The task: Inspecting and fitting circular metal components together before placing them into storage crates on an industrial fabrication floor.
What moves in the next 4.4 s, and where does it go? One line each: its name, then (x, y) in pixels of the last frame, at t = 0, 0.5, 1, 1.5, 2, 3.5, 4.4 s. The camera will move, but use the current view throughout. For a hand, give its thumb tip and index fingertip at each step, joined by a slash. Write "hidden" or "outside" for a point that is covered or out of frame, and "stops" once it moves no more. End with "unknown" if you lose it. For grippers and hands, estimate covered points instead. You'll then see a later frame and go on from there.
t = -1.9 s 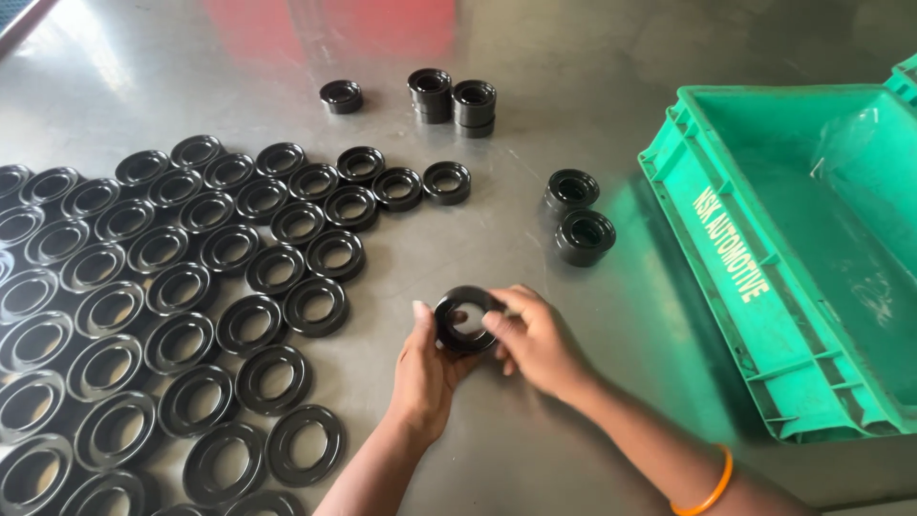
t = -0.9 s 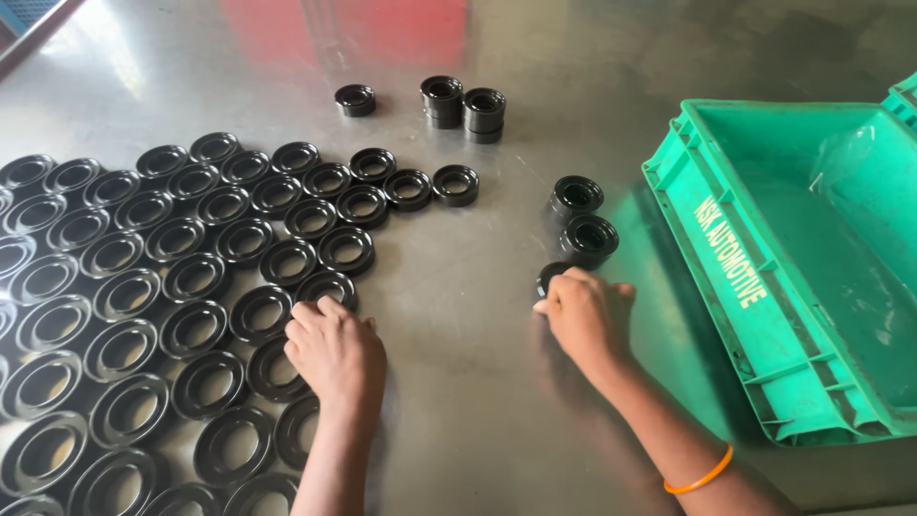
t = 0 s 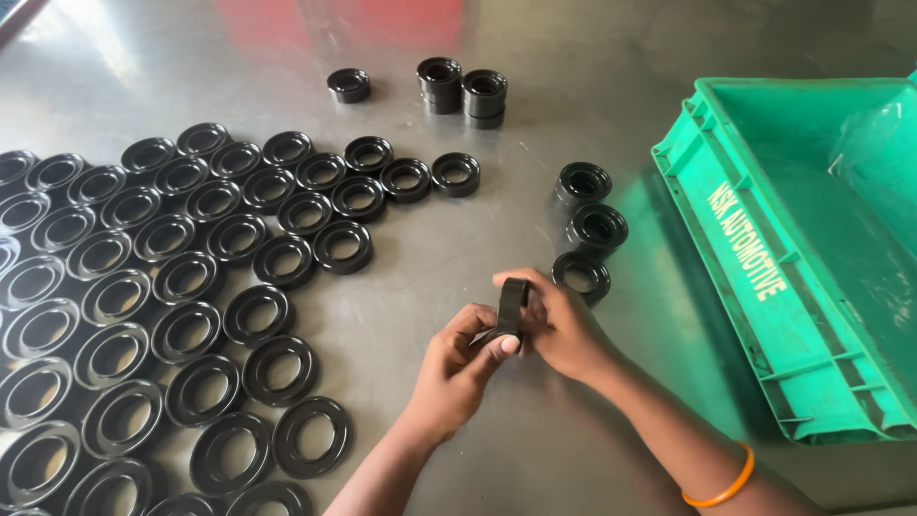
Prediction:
black metal ring: (512, 311) (500, 322) (479, 314) (462, 330) (551, 258) (589, 251) (589, 251)
black metal ring: (342, 245) (342, 245) (342, 245) (342, 245) (337, 234) (502, 290) (451, 302)
left hand: (513, 340)/(515, 332) (515, 349)/(516, 336) (449, 311)/(483, 312) (406, 299)/(471, 299) (394, 256)/(368, 224) (512, 330)/(510, 319) (407, 281)/(459, 275)
right hand: (518, 301)/(500, 279) (504, 312)/(486, 292) (496, 311)/(484, 309) (467, 361)/(459, 313) (521, 293)/(532, 249) (505, 309)/(490, 279) (474, 331)/(456, 297)

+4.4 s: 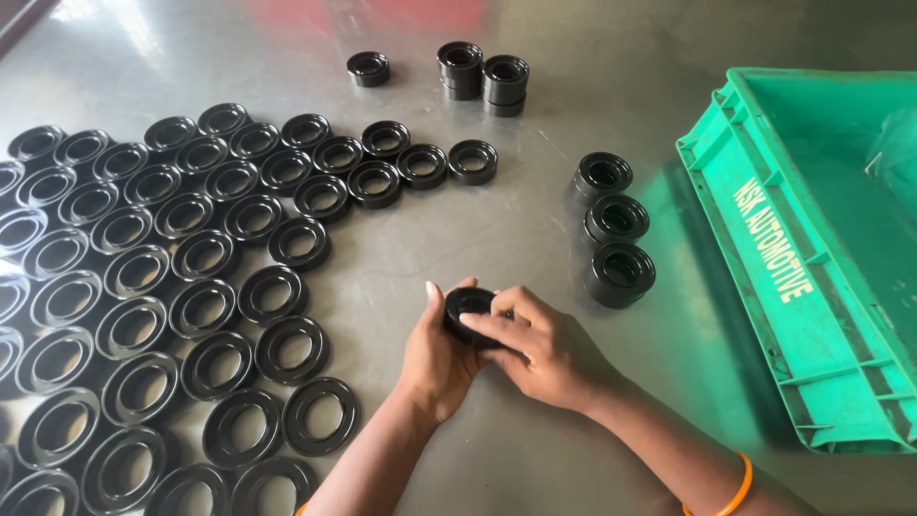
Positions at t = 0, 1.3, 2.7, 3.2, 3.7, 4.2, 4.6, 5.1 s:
black metal ring: (471, 314) (541, 228) (542, 230) (542, 230) (542, 230) hidden hidden hidden
black metal ring: (471, 161) (486, 179) (511, 307) (460, 315) (469, 311) (536, 234) (536, 240) (532, 229)
black metal ring: (292, 350) (292, 350) (292, 350) (292, 350) (292, 350) (367, 322) (419, 302) (480, 308)
left hand: (426, 285)/(480, 281) (486, 202)/(475, 202) (518, 341)/(519, 332) (417, 280)/(477, 285) (424, 276)/(468, 297) (341, 334)/(303, 345) (429, 325)/(417, 314) (486, 322)/(481, 314)
right hand: (494, 342)/(476, 306) (529, 270)/(527, 245) (506, 317)/(494, 281) (482, 335)/(472, 304) (467, 356)/(449, 321) (520, 261)/(525, 246) (525, 266)/(522, 233) (515, 267)/(515, 230)

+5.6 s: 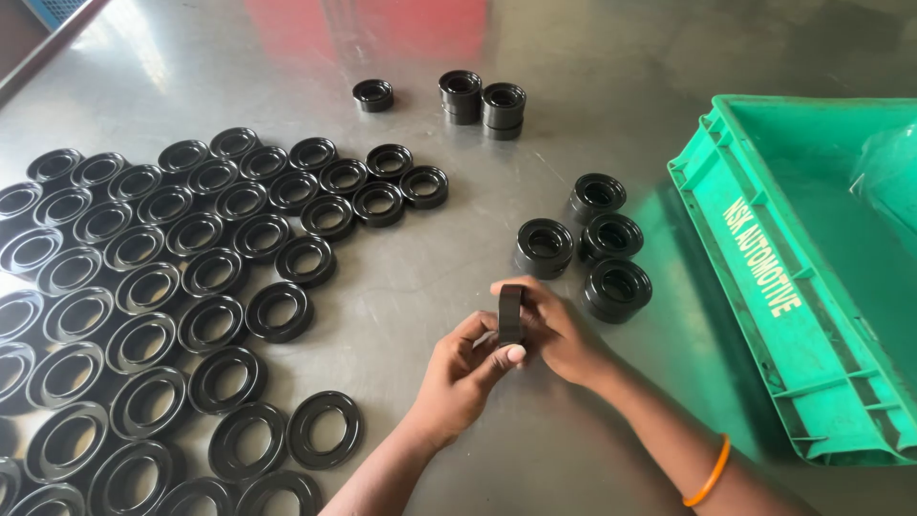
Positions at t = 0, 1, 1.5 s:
black metal ring: (510, 317) (489, 315) (462, 328)
left hand: (519, 352)/(523, 338) (453, 309)/(486, 314) (404, 301)/(470, 304)
right hand: (516, 315)/(499, 292) (504, 323)/(493, 316) (484, 353)/(479, 320)

